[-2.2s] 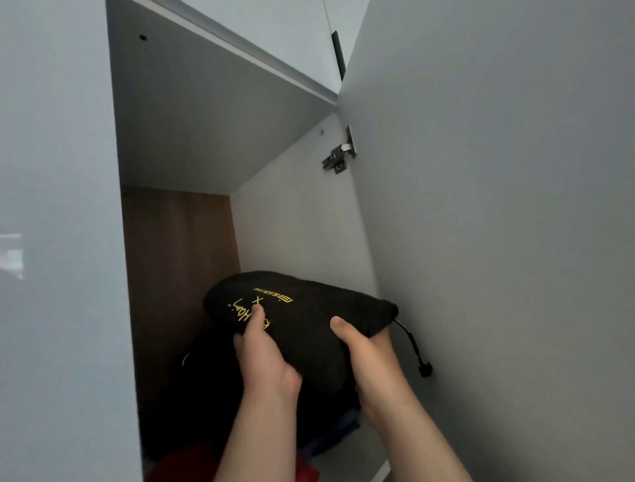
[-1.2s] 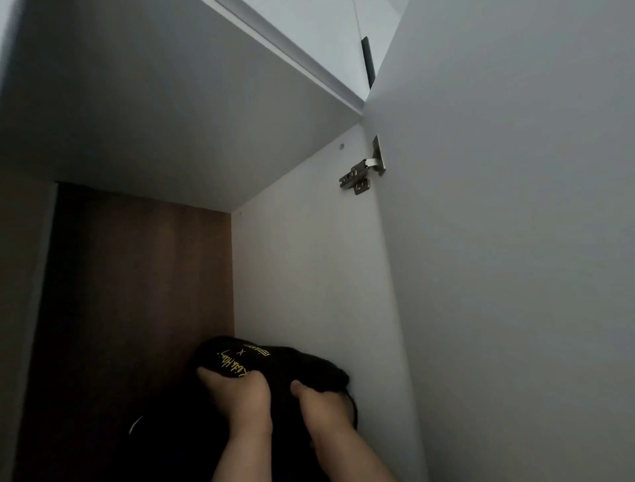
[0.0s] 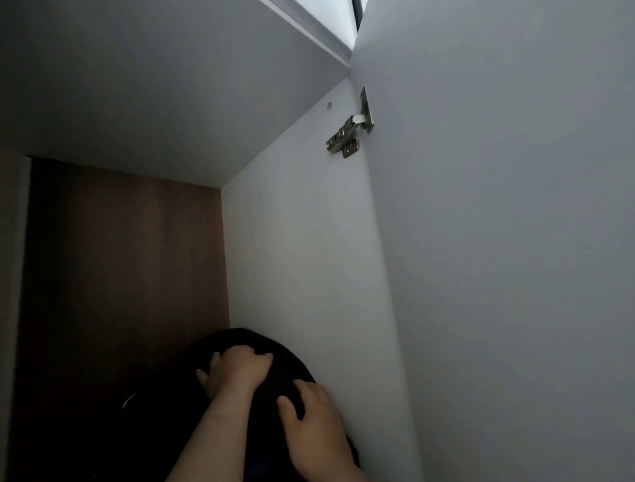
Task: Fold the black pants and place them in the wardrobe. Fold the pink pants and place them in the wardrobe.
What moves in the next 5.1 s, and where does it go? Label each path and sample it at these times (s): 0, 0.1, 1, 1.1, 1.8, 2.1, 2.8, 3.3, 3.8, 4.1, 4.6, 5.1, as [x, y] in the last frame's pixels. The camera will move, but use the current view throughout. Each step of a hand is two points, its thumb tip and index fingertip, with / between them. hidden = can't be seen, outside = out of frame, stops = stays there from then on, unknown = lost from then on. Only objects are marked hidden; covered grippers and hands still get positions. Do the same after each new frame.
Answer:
black pants with yellow lettering: [271, 376] [276, 373] [215, 380] [215, 380] hidden hidden hidden hidden hidden hidden hidden hidden
left hand: [266, 352]/[254, 353] [262, 340]/[262, 352] outside/[327, 459] outside unknown
right hand: [279, 391]/[293, 367] [283, 387]/[296, 363] outside outside unknown

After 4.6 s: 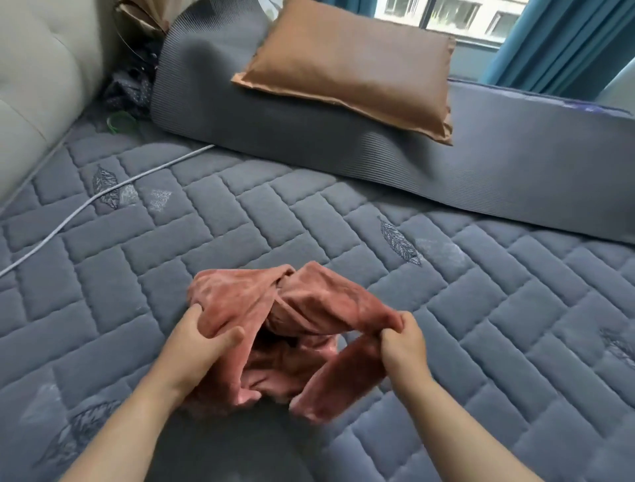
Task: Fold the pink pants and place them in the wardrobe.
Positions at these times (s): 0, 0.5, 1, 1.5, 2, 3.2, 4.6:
pink fleece pants: [283, 323] [444, 371] [445, 410] [466, 409] [581, 433] hidden hidden
left hand: [246, 335]/[230, 316] [463, 405]/[471, 387] [394, 419]/[372, 393] [361, 374]/[345, 353] [500, 458]/[534, 413] unknown
right hand: [386, 337]/[379, 323] [600, 394]/[583, 396] [458, 434]/[456, 395] [612, 445]/[596, 429] [479, 366]/[458, 372] unknown

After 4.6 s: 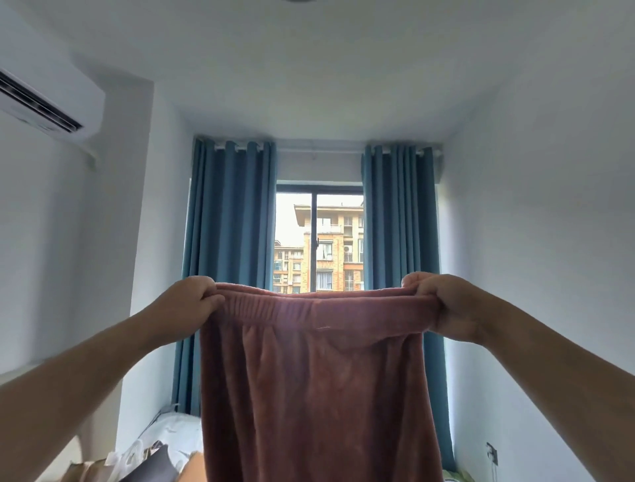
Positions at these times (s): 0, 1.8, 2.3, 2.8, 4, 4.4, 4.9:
pink fleece pants: [317, 393] outside outside outside outside outside outside
left hand: [220, 294]/[211, 308] outside outside outside outside outside outside
right hand: [413, 305]/[404, 294] outside outside outside outside outside unknown

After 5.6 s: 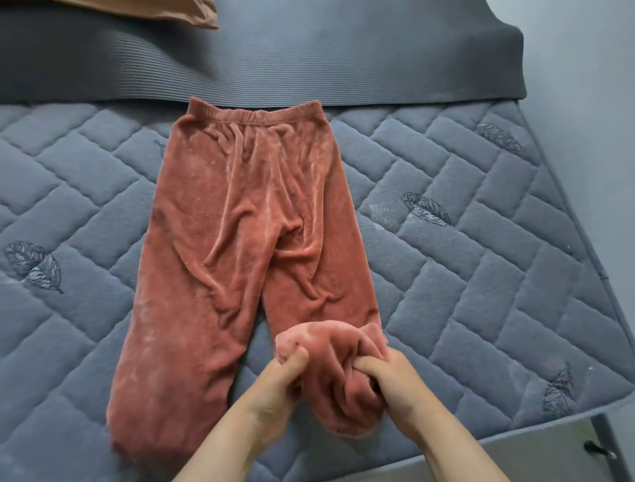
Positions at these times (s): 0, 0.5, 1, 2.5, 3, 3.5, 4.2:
pink fleece pants: [258, 273] [244, 284] [242, 308] hidden hidden [213, 314] [188, 304]
left hand: [317, 344]/[323, 344] outside/[339, 477] outside unknown
right hand: [352, 367]/[347, 363] outside/[354, 469] outside unknown

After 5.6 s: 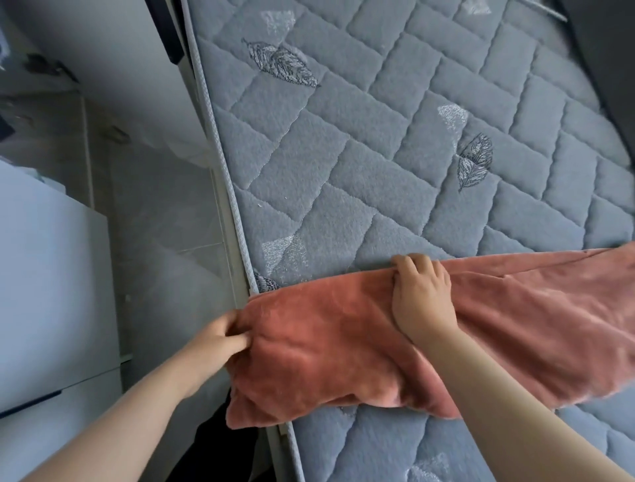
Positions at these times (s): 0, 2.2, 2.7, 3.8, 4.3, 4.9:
pink fleece pants: [461, 333] [611, 313] [584, 313] [561, 422] [557, 459] [612, 421]
left hand: [253, 337]/[261, 324] [545, 285]/[551, 276] [549, 288]/[535, 283] [504, 382]/[501, 337] unknown
right hand: [401, 281]/[395, 267] outside outside outside outside outside/[621, 462]

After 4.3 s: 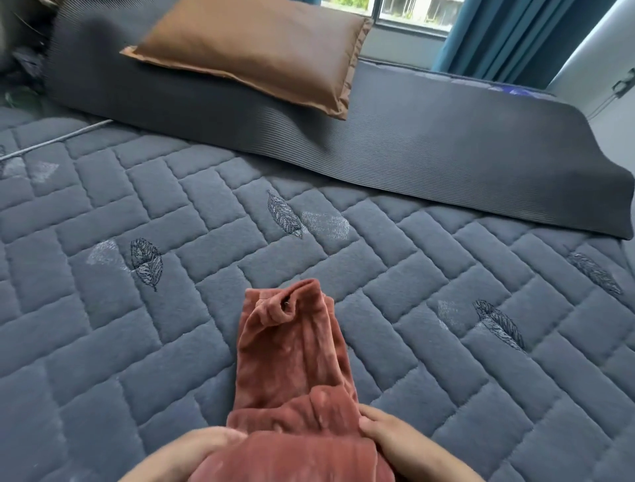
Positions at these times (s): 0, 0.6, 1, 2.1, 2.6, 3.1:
pink fleece pants: [295, 393] [284, 349] [291, 321] [287, 322] [289, 334] [293, 408]
right hand: [352, 431]/[330, 413] [318, 379]/[321, 347] [330, 299]/[353, 279] [298, 313]/[313, 281] [308, 317]/[330, 307] [326, 383]/[313, 391]

